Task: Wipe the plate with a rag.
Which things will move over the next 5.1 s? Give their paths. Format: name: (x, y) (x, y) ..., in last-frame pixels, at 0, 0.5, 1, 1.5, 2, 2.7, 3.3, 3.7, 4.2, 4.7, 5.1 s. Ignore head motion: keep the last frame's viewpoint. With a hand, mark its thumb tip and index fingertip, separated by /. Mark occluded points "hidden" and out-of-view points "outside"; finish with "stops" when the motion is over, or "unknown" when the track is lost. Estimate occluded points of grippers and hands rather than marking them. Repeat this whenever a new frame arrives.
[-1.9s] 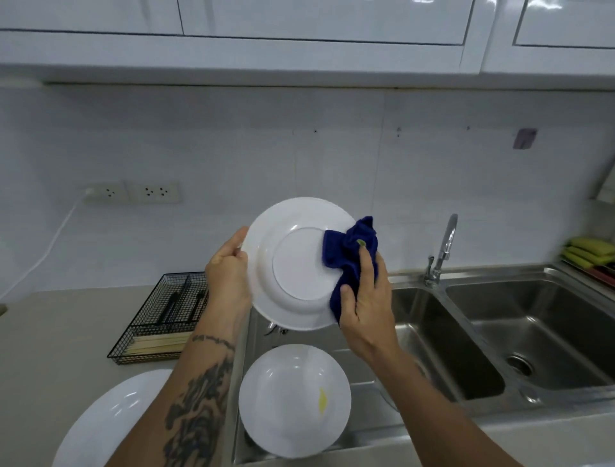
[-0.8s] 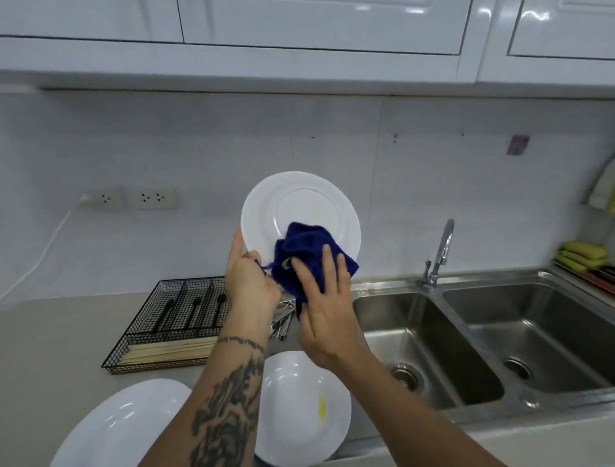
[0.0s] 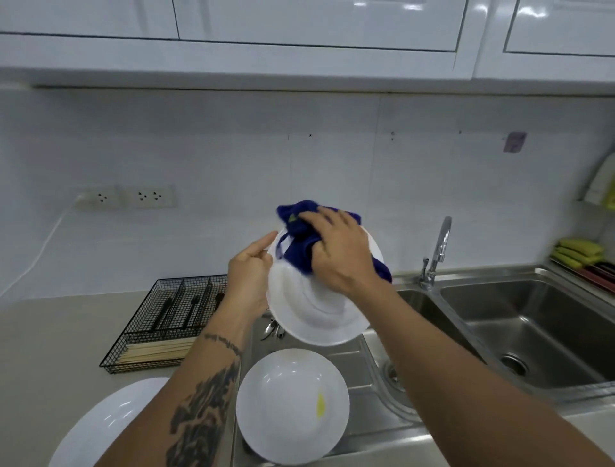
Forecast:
blue rag: (309, 236) (327, 257) (310, 276) (340, 290) (333, 316) (334, 326) (254, 380) (227, 397) (237, 390) (228, 394) (274, 372)
white plate: (323, 282) (301, 279) (299, 304) (312, 280) (304, 262) (271, 289) (131, 405) (113, 452) (123, 448) stops
left hand: (273, 265)/(280, 235) (245, 270)/(252, 246) (253, 283)/(264, 261) (273, 286)/(293, 279) (267, 296)/(288, 292) (230, 323)/(233, 294) outside/(58, 453) outside outside outside (210, 397)/(201, 375)
right hand: (319, 242)/(304, 216) (342, 263)/(334, 233) (328, 287)/(316, 253) (358, 286)/(357, 261) (340, 300)/(344, 292) (335, 308)/(332, 293) (248, 355)/(245, 339) (220, 373)/(221, 357) (232, 365)/(231, 351) (222, 366)/(222, 354) (269, 345)/(267, 334)

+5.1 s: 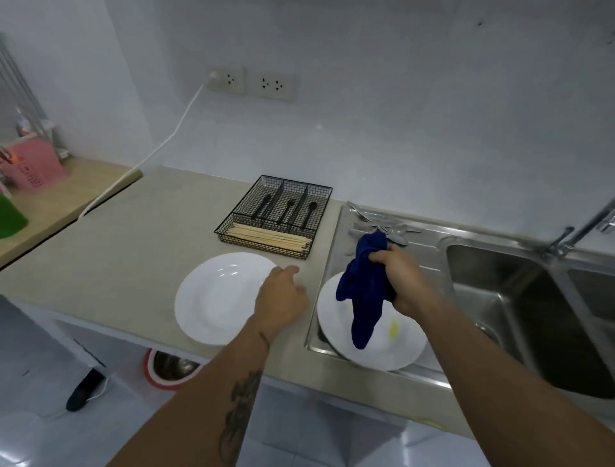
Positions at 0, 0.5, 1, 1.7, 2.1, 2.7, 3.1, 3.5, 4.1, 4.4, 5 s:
blue rag: (366, 285) (420, 311) (420, 321) (415, 313) (407, 305) (422, 238) (415, 262) (410, 238) (437, 237) (404, 259) (449, 225)
white plate: (371, 322) (371, 322) (375, 318) (370, 313) (371, 318) (402, 277) (427, 266) (452, 264) (445, 287) (437, 272) (421, 273)
left hand: (302, 285)/(296, 265) (332, 313)/(323, 301) (339, 307)/(323, 290) (339, 298)/(327, 279) (331, 299)/(326, 274) (350, 259)/(366, 232) (364, 247)/(391, 219) (394, 228)/(408, 211) (387, 237)/(409, 216) (378, 227)/(399, 205) (381, 211)/(409, 192)
right hand: (368, 258)/(367, 248) (422, 287)/(418, 276) (417, 299)/(414, 287) (413, 292)/(410, 282) (401, 290)/(401, 268) (419, 250)/(426, 218) (422, 287)/(414, 252) (414, 259)/(404, 236) (449, 251)/(449, 219) (400, 287)/(404, 249) (454, 232)/(459, 186)

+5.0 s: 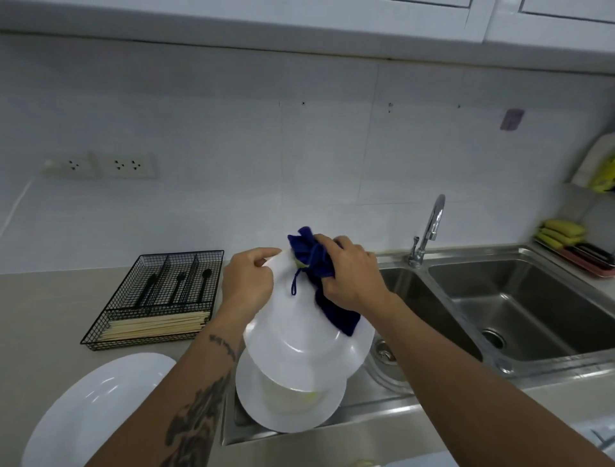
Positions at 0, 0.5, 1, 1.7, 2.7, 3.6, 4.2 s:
blue rag: (319, 270) (332, 271) (324, 283) (322, 284) (348, 265) (362, 255) (326, 290)
white plate: (308, 321) (304, 312) (291, 323) (290, 328) (304, 288) (308, 259) (285, 261)
left hand: (258, 273)/(279, 250) (249, 276)/(267, 253) (237, 274)/(258, 253) (237, 273)/(258, 255) (256, 263)/(263, 235) (256, 248)/(263, 247) (230, 259)/(229, 233)
right hand: (324, 275)/(317, 235) (340, 279)/(345, 246) (331, 291)/(329, 250) (336, 302)/(327, 257) (358, 282)/(356, 238) (372, 272)/(366, 238) (347, 308)/(321, 271)

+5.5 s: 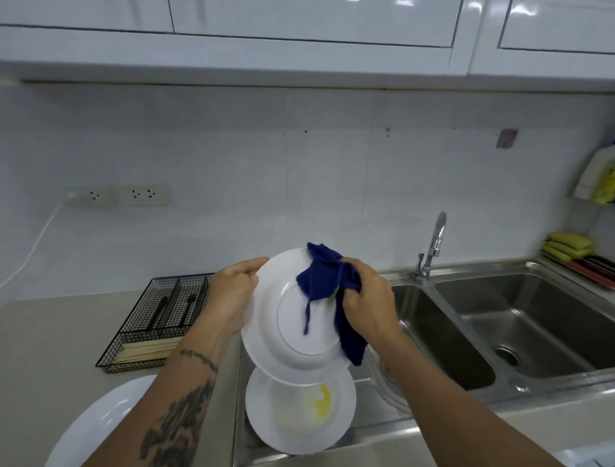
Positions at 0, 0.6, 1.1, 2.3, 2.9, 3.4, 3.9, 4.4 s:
blue rag: (332, 285) (329, 280) (330, 307) (318, 277) (317, 293) (315, 301) (266, 322) (235, 355)
white plate: (304, 317) (310, 282) (309, 272) (322, 325) (294, 285) (283, 258) (215, 280) (131, 385)
left hand: (254, 285)/(268, 262) (261, 283)/(265, 254) (271, 287)/(267, 263) (276, 287)/(289, 265) (272, 279)/(290, 268) (262, 295)/(284, 284) (174, 317)/(149, 286) (63, 446)/(40, 416)
right hand: (351, 289)/(336, 263) (332, 319)/(334, 267) (357, 333)/(336, 300) (318, 295)/(302, 269) (330, 279)/(324, 276) (322, 280)/(311, 273) (261, 307)/(257, 297) (224, 341)/(224, 328)

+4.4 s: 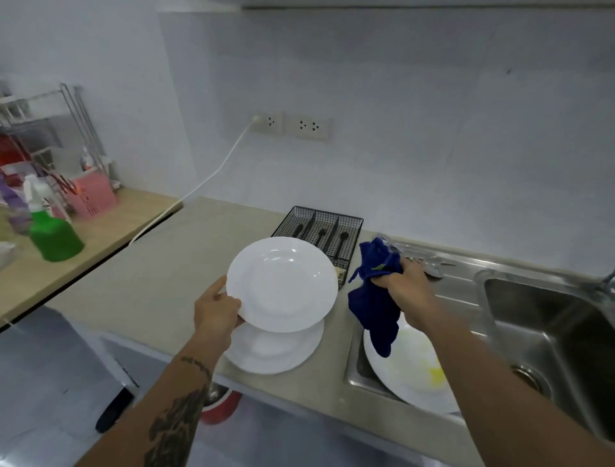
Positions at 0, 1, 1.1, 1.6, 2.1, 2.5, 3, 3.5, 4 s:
blue rag: (376, 294) (343, 320) (355, 315) (470, 340) (482, 355) (483, 341) (446, 298) (452, 301) (458, 302)
white plate: (283, 284) (265, 324) (268, 315) stops
white plate: (415, 364) (415, 364) (415, 364) (411, 355) (418, 359) (415, 354) (417, 327) (438, 310) (448, 295)
left hand: (239, 307)/(227, 280) (232, 333)/(220, 328) (238, 328)/(227, 314) (378, 348)/(370, 332) (378, 350)/(378, 323) (370, 339)/(384, 310) (371, 304)/(380, 280) (393, 283)/(406, 259) (396, 268)/(428, 252)
right hand: (368, 277)/(371, 266) (338, 302)/(340, 284) (350, 298)/(352, 281) (475, 323)/(472, 301) (485, 340)/(485, 322) (479, 325)/(489, 310) (449, 299)/(448, 278) (462, 322)/(467, 296) (476, 330)/(461, 296)

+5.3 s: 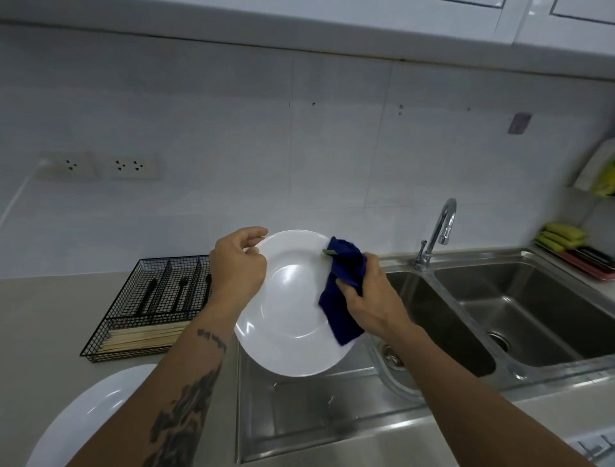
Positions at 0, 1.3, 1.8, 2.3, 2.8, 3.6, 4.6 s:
blue rag: (343, 287) (332, 269) (332, 258) (330, 258) (339, 285) (372, 296) (364, 298)
white plate: (296, 302) (300, 314) (318, 316) (335, 307) (330, 296) (318, 286) (316, 255)
left hand: (250, 251)/(266, 230) (274, 244)/(291, 238) (282, 246)/(300, 237) (280, 260)/(299, 247) (277, 254)/(296, 241) (288, 243)/(306, 242) (263, 253)/(260, 232)
right hand: (338, 280)/(352, 260) (342, 273)/(337, 243) (346, 270)/(340, 239) (337, 298)/(331, 261) (348, 318)/(343, 287) (379, 293)/(368, 268) (373, 312)/(366, 280)

